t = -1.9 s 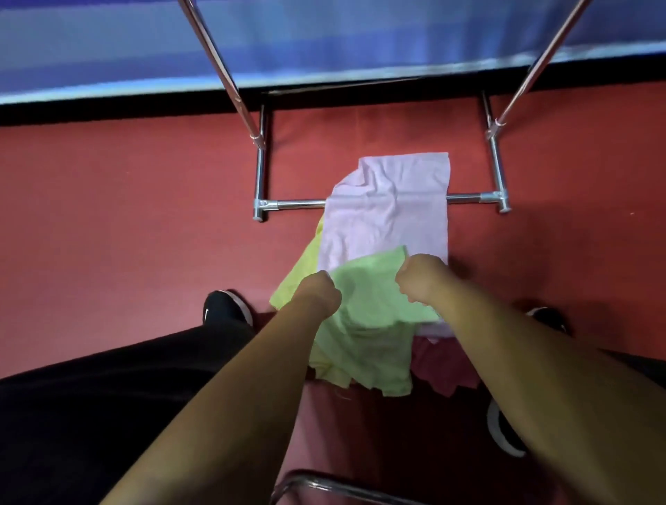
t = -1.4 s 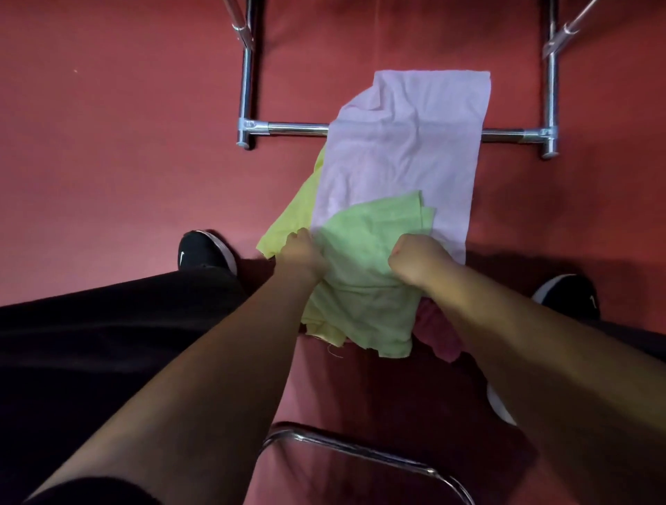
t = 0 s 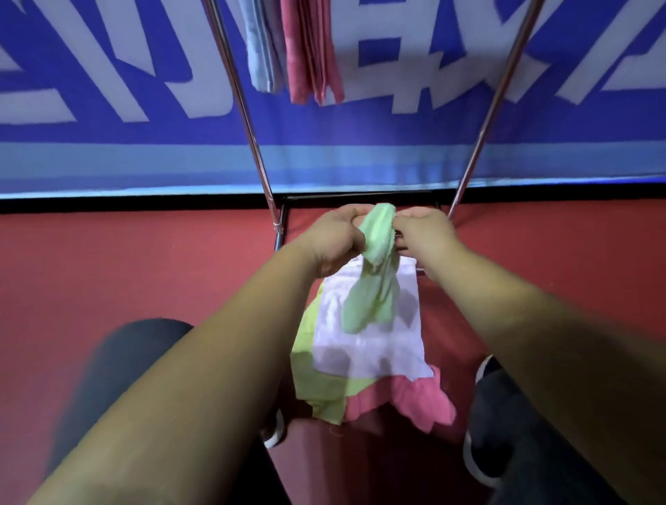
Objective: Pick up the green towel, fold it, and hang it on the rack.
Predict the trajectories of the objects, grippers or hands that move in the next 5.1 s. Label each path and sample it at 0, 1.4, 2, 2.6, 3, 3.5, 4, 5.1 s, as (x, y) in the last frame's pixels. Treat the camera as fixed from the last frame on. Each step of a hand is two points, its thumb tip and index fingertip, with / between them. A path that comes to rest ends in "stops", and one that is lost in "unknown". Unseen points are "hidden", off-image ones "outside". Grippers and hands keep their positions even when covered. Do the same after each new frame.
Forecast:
light green towel: (375, 269) (386, 265) (376, 256) (388, 263) (376, 269) (369, 270) (377, 273) (394, 272)
left hand: (358, 257)/(377, 222) (362, 229)/(347, 230) (352, 232)/(332, 230) (351, 227)/(335, 228) (342, 228)/(331, 225) (345, 218)/(335, 211) (360, 217)/(365, 203) (377, 218)/(378, 218)
right hand: (388, 223)/(386, 229) (410, 213)/(403, 214) (422, 191)/(422, 198) (412, 202)/(409, 206) (410, 204)/(405, 209) (391, 220)/(396, 223) (374, 208)/(374, 212) (394, 205)/(393, 211)

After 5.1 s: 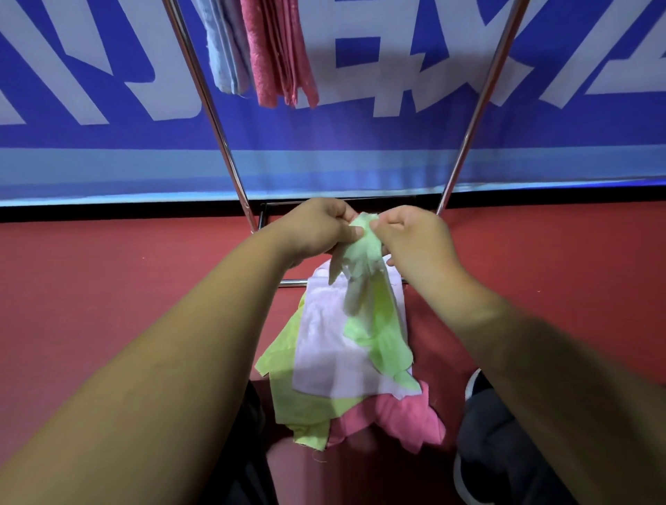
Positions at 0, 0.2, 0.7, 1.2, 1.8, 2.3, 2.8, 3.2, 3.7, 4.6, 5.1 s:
light green towel: (375, 297) (371, 301) (383, 285) (383, 287) (383, 303) (378, 309) (381, 309) (386, 293) (401, 233) (384, 194) (375, 229)
left hand: (356, 235)/(357, 234) (354, 246)/(367, 234) (355, 268)/(353, 261) (360, 232)/(353, 235) (365, 251)/(368, 244) (363, 238)/(370, 233) (370, 227)/(372, 231) (357, 235)/(363, 223) (329, 153)/(338, 160) outside outside/(295, 7)
right hand: (374, 221)/(373, 227) (372, 227)/(377, 227) (403, 208)/(401, 213) (410, 198)/(410, 205) (386, 224)/(379, 226) (377, 231)/(367, 222) (376, 233)/(373, 226) (393, 209)/(386, 211) (497, 100)/(483, 98) outside (547, 0)/(515, 1)

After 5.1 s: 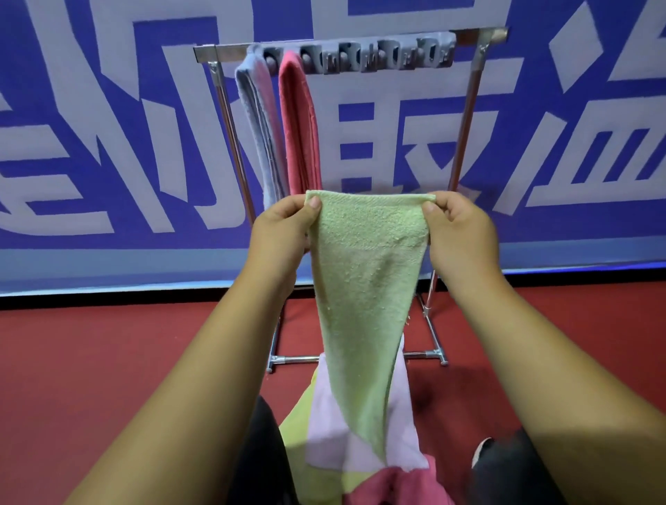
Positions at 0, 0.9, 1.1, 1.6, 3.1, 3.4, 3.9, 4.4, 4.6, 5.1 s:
light green towel: (366, 302) (376, 298) (380, 302) (383, 315) (388, 296) (380, 285) (363, 291) (398, 314) stops
left hand: (315, 203)/(326, 205) (351, 249)/(354, 252) (363, 253)/(367, 255) (378, 266)/(388, 258) (377, 249)/(378, 249) (368, 235)/(367, 240) (339, 230)/(341, 238) (394, 304)/(384, 304) (400, 305)/(395, 307) (397, 292)/(401, 294)
right hand: (432, 203)/(420, 202) (396, 244)/(388, 244) (390, 251)/(382, 248) (387, 258)/(381, 254) (411, 240)/(403, 239) (402, 239)/(389, 252) (372, 264)/(373, 268) (402, 258)/(404, 261) (416, 253)/(414, 253) (430, 251)/(426, 252)

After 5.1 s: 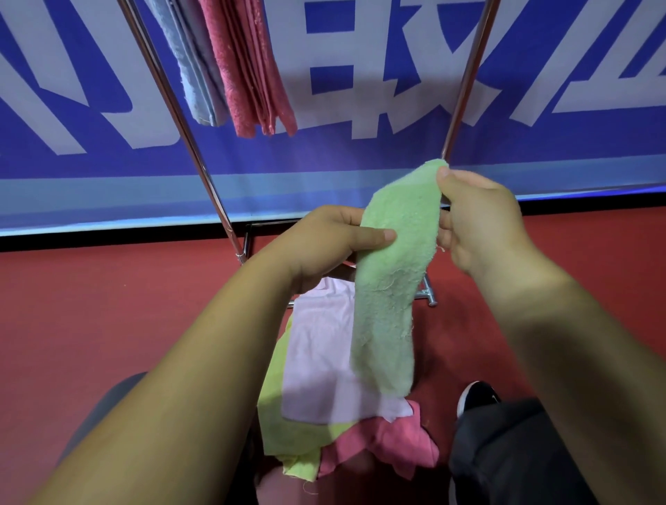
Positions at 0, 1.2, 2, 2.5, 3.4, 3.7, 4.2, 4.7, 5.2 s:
light green towel: (393, 271) (351, 250) (348, 248) (351, 255) (392, 268) (378, 247) (383, 256) (363, 247) (363, 271)
left hand: (390, 239)/(394, 241) (310, 185)/(319, 181) (307, 174)/(316, 165) (344, 208)/(347, 179) (375, 221)/(380, 211) (365, 213)/(371, 203) (380, 236)/(371, 184) (354, 216)/(360, 195) (345, 209)/(346, 206)
right hand: (441, 173)/(435, 174) (363, 211)/(366, 213) (367, 200)/(365, 206) (366, 211)/(371, 205) (414, 201)/(406, 185) (399, 205)/(392, 178) (401, 200)/(395, 163) (389, 207)/(378, 164) (384, 212)/(365, 185)

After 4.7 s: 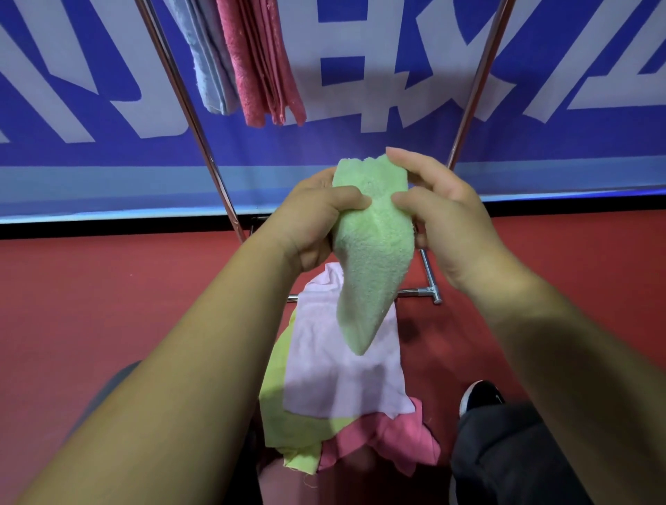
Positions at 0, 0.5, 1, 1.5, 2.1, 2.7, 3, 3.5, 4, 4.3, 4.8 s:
light green towel: (371, 239) (371, 264) (383, 241) (381, 255) (369, 266) (371, 268) (361, 271) (351, 296) outside outside outside
left hand: (363, 207)/(370, 187) (355, 201)/(355, 198) (379, 254)/(374, 252) (366, 227)/(365, 221) (344, 231)/(350, 225) (322, 200)/(323, 201) (323, 211)/(316, 205) (298, 82)/(267, 32) unknown
right hand: (400, 199)/(390, 154) (395, 204)/(376, 175) (391, 201)/(392, 152) (414, 209)/(404, 173) (402, 207)/(398, 208) (390, 220)/(391, 221) (402, 244)/(405, 237) (377, 168)/(402, 161) unknown

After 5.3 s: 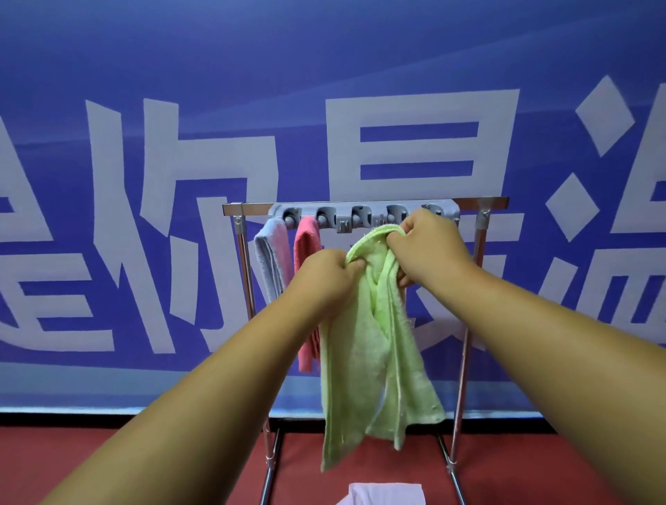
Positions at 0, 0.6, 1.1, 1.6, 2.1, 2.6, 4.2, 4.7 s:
light green towel: (369, 333) (373, 307) (359, 266) (349, 286) (355, 295) (344, 294) (346, 284) (346, 284)
left hand: (360, 258)/(349, 279) (340, 256)/(341, 254) (330, 198)/(330, 181) (315, 231)/(321, 222) (327, 228)/(328, 233) (335, 228)/(330, 249) (336, 399)/(340, 394) outside
right hand: (402, 237)/(401, 246) (399, 242)/(402, 236) (389, 201)/(390, 199) (371, 240)/(374, 235) (366, 238)/(365, 245) (355, 271)/(355, 272) (386, 381)/(369, 380) outside

